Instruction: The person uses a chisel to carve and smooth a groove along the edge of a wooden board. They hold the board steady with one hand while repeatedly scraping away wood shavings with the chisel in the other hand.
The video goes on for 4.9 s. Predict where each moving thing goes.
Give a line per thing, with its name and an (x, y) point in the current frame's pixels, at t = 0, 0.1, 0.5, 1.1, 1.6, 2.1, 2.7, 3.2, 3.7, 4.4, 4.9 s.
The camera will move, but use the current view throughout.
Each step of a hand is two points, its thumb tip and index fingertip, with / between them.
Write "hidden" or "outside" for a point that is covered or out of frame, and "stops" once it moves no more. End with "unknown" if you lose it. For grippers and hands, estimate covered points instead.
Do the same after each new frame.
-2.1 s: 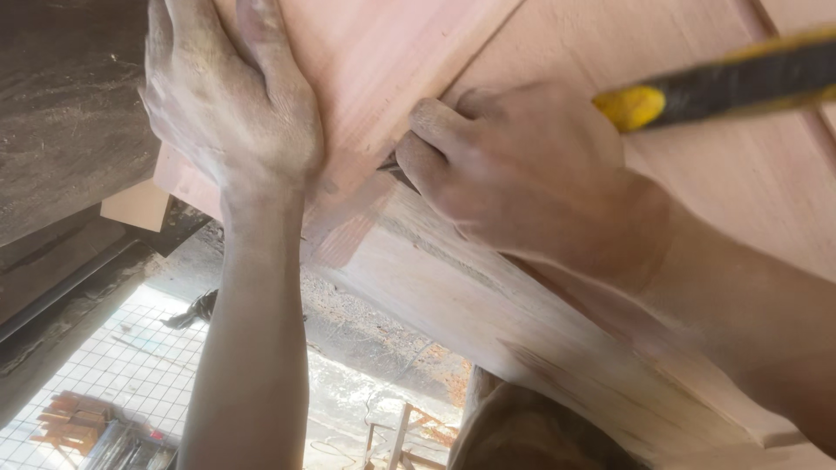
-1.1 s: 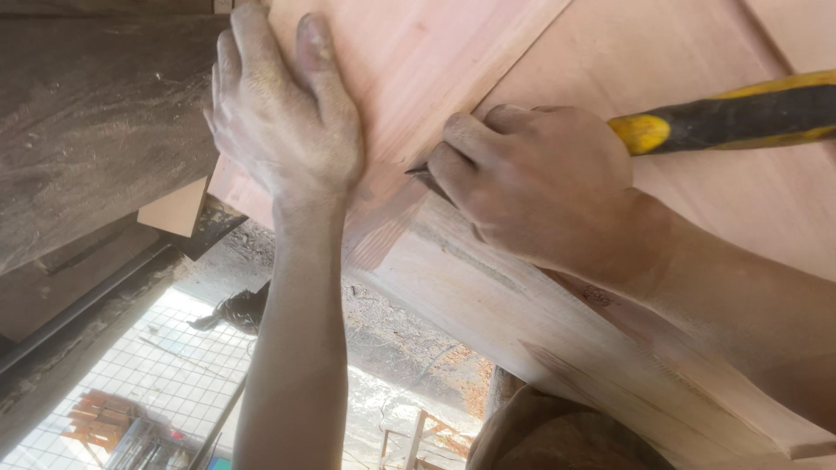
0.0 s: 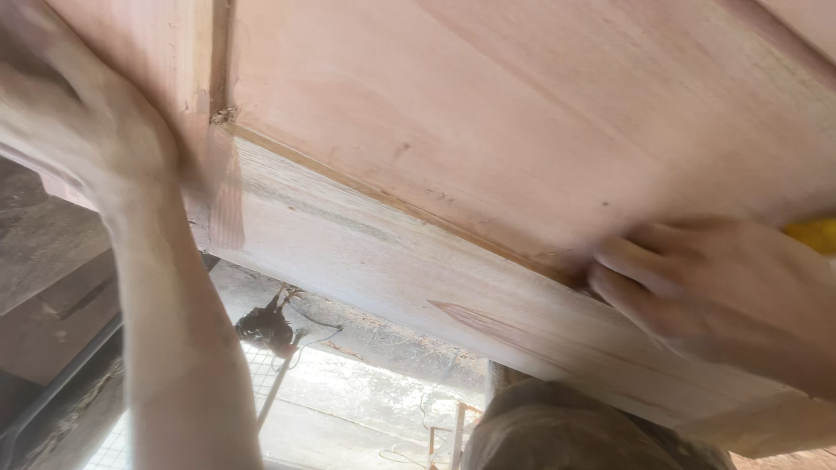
chisel with yellow and black handle: (807, 235) (832, 265) (573, 113) (634, 139) (569, 121) (793, 250) (632, 153) outside (777, 184) outside (782, 157)
left hand: (47, 35)/(13, 26) (124, 83)/(10, 54) (268, 191)/(191, 149) (280, 174)/(206, 140) (266, 187)/(197, 143) (254, 180)/(185, 137) (248, 179)/(174, 135) (245, 171)/(163, 124) unknown
right hand: (639, 294)/(619, 271) (662, 315)/(647, 293) (408, 177)/(419, 157) (507, 214)/(526, 198) (445, 182)/(456, 171) (641, 307)/(614, 284) (490, 224)/(512, 212) (682, 321)/(661, 294) (562, 236)/(580, 225) (661, 244)/(659, 231) (595, 220)/(597, 206)

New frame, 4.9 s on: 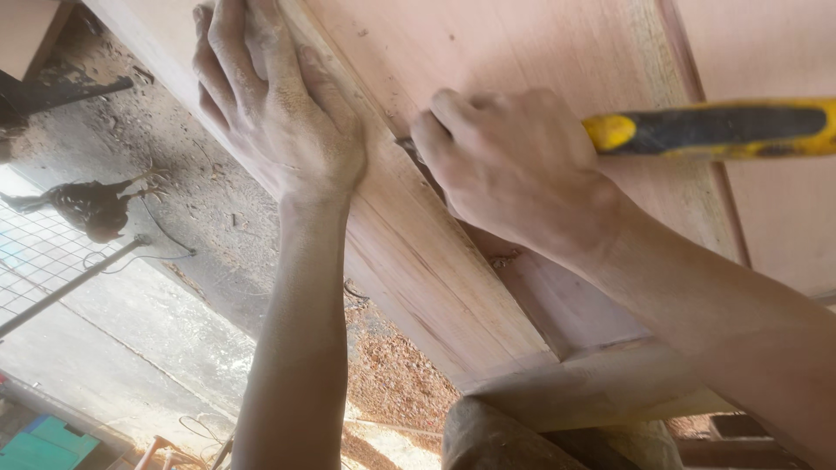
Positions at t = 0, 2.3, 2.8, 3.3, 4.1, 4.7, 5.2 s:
chisel with yellow and black handle: (607, 133) (722, 335) (799, 324) outside outside outside (528, 264)
right hand: (450, 143)/(457, 130) (588, 348)/(575, 333) (629, 320)/(627, 294) (729, 439)/(708, 424) outside outside (536, 267)/(529, 257)

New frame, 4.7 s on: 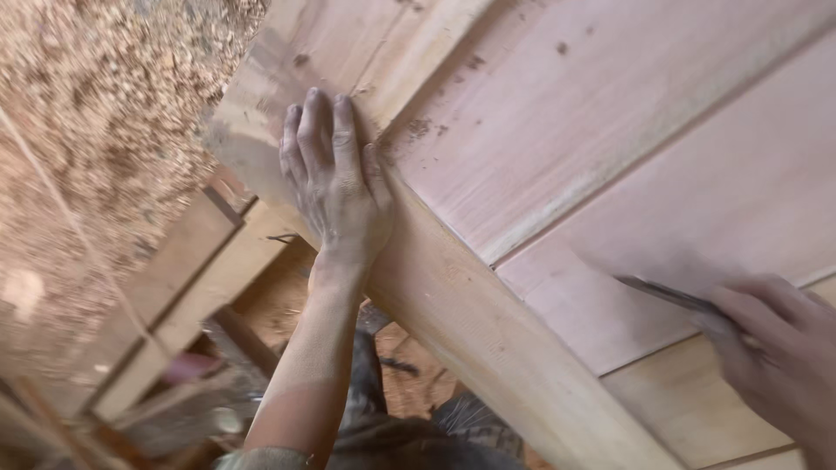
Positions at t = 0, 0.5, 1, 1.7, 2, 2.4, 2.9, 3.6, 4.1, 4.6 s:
chisel with yellow and black handle: (699, 307) (473, 75) (461, 86) (446, 100) (485, 142) (491, 67) (467, 76) (475, 150) (474, 72) (467, 122)
left hand: (361, 142)/(334, 96) (370, 122)/(332, 71) (397, 215)/(334, 173) (393, 221)/(338, 178) (394, 221)/(342, 179) (390, 220)/(336, 180) stops
right hand: (699, 315)/(710, 300) (470, 86)/(488, 68) unknown

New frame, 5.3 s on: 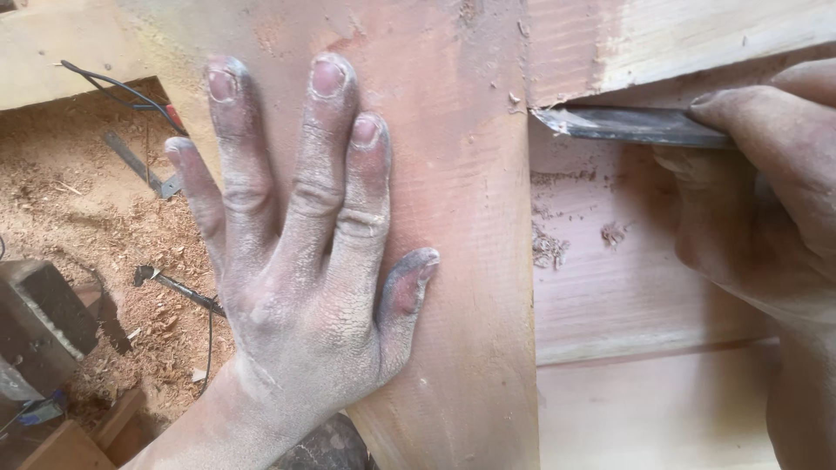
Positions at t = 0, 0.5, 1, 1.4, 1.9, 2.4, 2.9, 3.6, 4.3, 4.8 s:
chisel with yellow and black handle: (666, 128) (788, 162) (634, 119) (665, 262) outside (479, 383) (465, 390) (497, 362) (469, 366) (450, 379)
left hand: (418, 241)/(371, 116) (412, 241)/(360, 117) (406, 234)/(349, 117) (396, 229)/(338, 112) (438, 290)/(415, 187) (475, 318)/(392, 125) (481, 341)/(385, 151) (474, 328)/(388, 151) (481, 335)/(404, 157) (478, 334)/(394, 158)
right hand: (604, 147)/(661, 108) (671, 186)/(730, 151) (635, 126)/(681, 107) (641, 288)/(674, 256) outside/(549, 403) (503, 434)/(497, 353) (501, 450)/(482, 352) (508, 407)/(510, 323) (508, 431)/(492, 325) (501, 450)/(479, 348)

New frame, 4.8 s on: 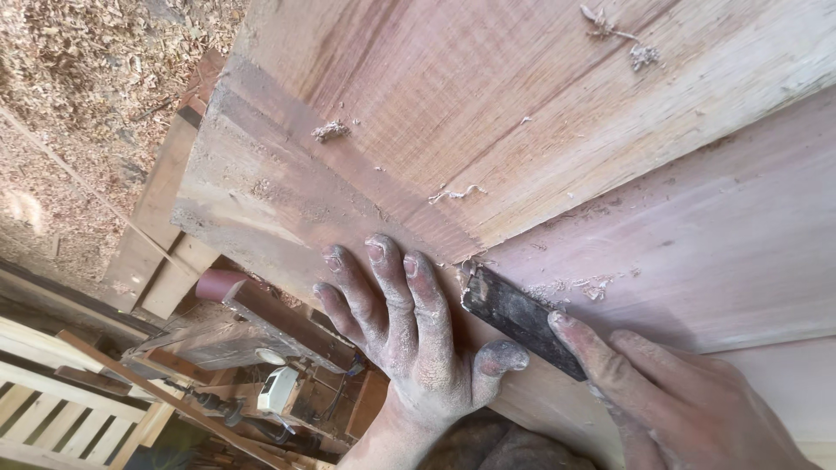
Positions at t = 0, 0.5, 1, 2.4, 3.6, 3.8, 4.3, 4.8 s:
chisel with yellow and black handle: (562, 352) (561, 360) (492, 327) (559, 338) (527, 315) outside (594, 381) (557, 359)
left hand: (509, 358)/(408, 254) (506, 356)/(413, 252) (477, 341)/(384, 238) (496, 357)/(421, 244) (468, 355)/(390, 231) (484, 327)/(396, 225) (512, 351)/(431, 271) (515, 364)/(427, 266)
right hand: (627, 409)/(582, 325) (611, 407)/(566, 322) (550, 381)/(516, 301) (624, 402)/(578, 316) (579, 345)/(538, 274) (750, 338)/(762, 258) (641, 425)/(608, 348) (603, 419)/(574, 334)

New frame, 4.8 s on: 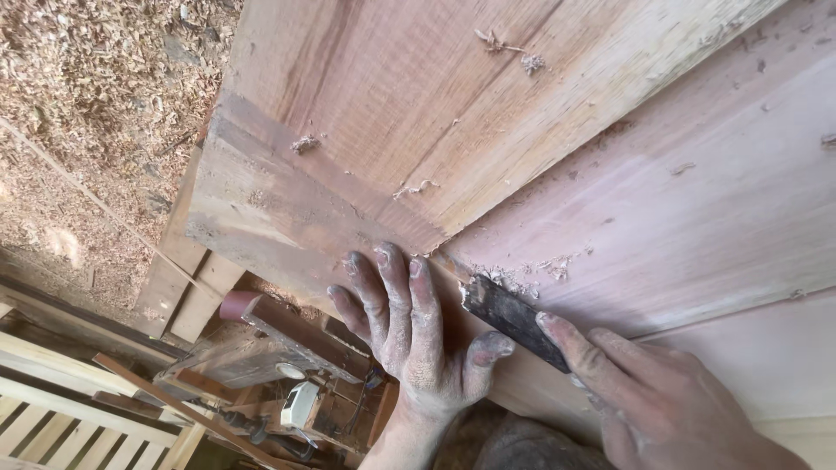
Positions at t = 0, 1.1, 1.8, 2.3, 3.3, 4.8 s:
chisel with yellow and black handle: (551, 347) (516, 330) (656, 268) (762, 447) (616, 382) (596, 367)
left hand: (495, 343)/(410, 259) (491, 339)/(405, 254) (453, 314)/(406, 249) (497, 318)/(485, 288) (598, 420)/(526, 349) (582, 392)/(504, 330)
right hand: (600, 403)/(564, 321) (561, 373)/(524, 292) (650, 311)/(640, 251) (728, 464)/(756, 402) (683, 445)/(649, 387) (660, 446)/(627, 375)

